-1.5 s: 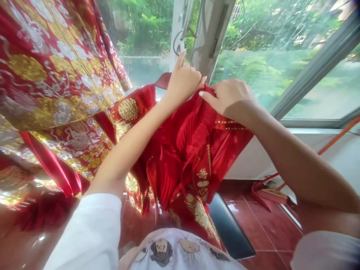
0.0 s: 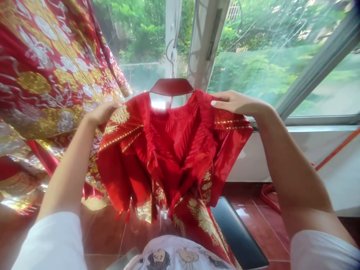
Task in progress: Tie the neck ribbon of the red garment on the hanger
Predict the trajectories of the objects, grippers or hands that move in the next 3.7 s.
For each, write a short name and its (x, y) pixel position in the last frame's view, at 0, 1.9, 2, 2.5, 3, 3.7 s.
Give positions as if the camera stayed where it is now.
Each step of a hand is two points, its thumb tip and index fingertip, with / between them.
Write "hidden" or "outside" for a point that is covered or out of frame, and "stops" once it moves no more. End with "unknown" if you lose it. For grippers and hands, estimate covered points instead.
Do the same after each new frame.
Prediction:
right hand: (207, 104)/(204, 108) (211, 83)/(227, 96) (215, 84)/(231, 99) (229, 137)/(228, 128) (173, 165)/(173, 167) (171, 179)/(171, 179)

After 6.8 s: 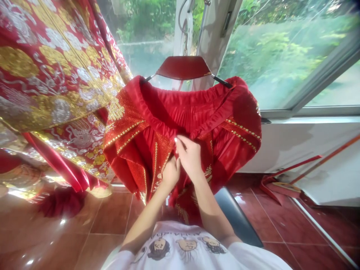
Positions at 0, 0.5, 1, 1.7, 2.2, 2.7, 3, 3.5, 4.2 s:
red pleated garment with ribbon tie: (183, 135) (182, 141) (178, 144) (182, 145) (185, 137) (185, 141) (185, 136) stops
left hand: (178, 159)/(180, 159) (175, 161)/(181, 162) (167, 156)/(162, 170) (144, 87)/(141, 91) (123, 51)/(126, 62) (158, 105)/(154, 94) (183, 145)/(175, 146) (174, 156)/(181, 169) (162, 157)/(163, 149)
right hand: (176, 140)/(173, 139) (181, 179)/(184, 189) (212, 142)/(206, 137) (239, 87)/(232, 88) (243, 57)/(247, 77) (221, 94)/(225, 76) (189, 137)/(194, 138) (188, 147)/(184, 155) (175, 151)/(173, 153)

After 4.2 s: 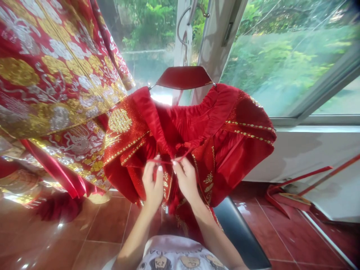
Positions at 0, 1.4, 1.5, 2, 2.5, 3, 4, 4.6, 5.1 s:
red pleated garment with ribbon tie: (186, 143) (186, 144) (186, 143) (186, 144) (185, 144) (183, 146) (184, 154) (187, 149) (186, 150)
left hand: (160, 166)/(162, 158) (170, 160)/(164, 150) (174, 160)/(165, 151) (154, 166)/(156, 165) (117, 205)/(126, 207) (160, 167)/(164, 162) (160, 130)/(158, 140) (154, 123)/(152, 132) (175, 135)/(177, 140)
right hand: (174, 161)/(173, 163) (171, 167)/(168, 166) (172, 166)/(169, 166) (173, 169)/(171, 171) (176, 170)/(175, 175) (177, 170)/(175, 174) (208, 151)/(208, 152) (206, 138)/(203, 139) (204, 134)/(198, 126)

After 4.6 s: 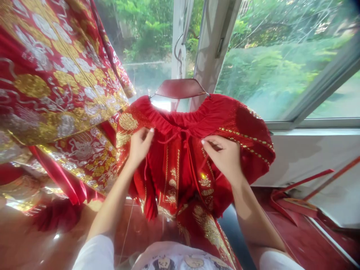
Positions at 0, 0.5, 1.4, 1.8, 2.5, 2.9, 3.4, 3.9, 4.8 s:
red pleated garment with ribbon tie: (186, 154) (185, 155) (185, 160) (184, 161) (184, 158) (183, 158) (182, 160) (186, 161) (184, 158)
left hand: (154, 130)/(152, 137) (174, 140)/(176, 145) (165, 126)/(158, 126) (157, 135)/(156, 139) (185, 135)/(181, 141) (179, 136)/(177, 141) (173, 139)/(175, 143) (178, 134)/(167, 136) (175, 134)/(169, 135)
right hand: (203, 142)/(201, 144) (201, 139)/(196, 131) (215, 126)/(214, 128) (201, 146)/(196, 152) (185, 132)/(174, 130) (186, 133)/(176, 126) (193, 137)/(189, 142) (201, 138)/(201, 140) (203, 131)/(204, 132)

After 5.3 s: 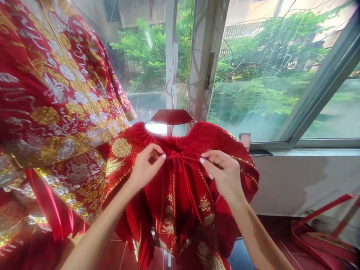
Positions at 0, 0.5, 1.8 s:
left hand: (166, 157)/(162, 157) (149, 125)/(142, 134) (142, 135)/(136, 133)
right hand: (201, 159)/(201, 158) (208, 133)/(202, 126) (215, 133)/(209, 127)

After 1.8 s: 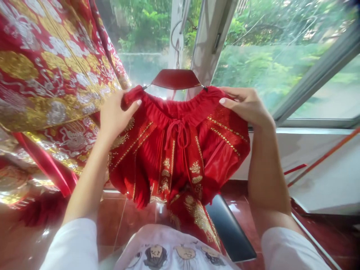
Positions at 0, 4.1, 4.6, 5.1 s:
red pleated garment with ribbon tie: (177, 149) (184, 134) stops
red garment with gold dragon embroidery: (196, 218) (126, 202) (144, 200) (152, 216)
right hand: (217, 100)/(211, 94) (164, 179)/(167, 177) (159, 180)/(157, 189) (142, 212)/(125, 185)

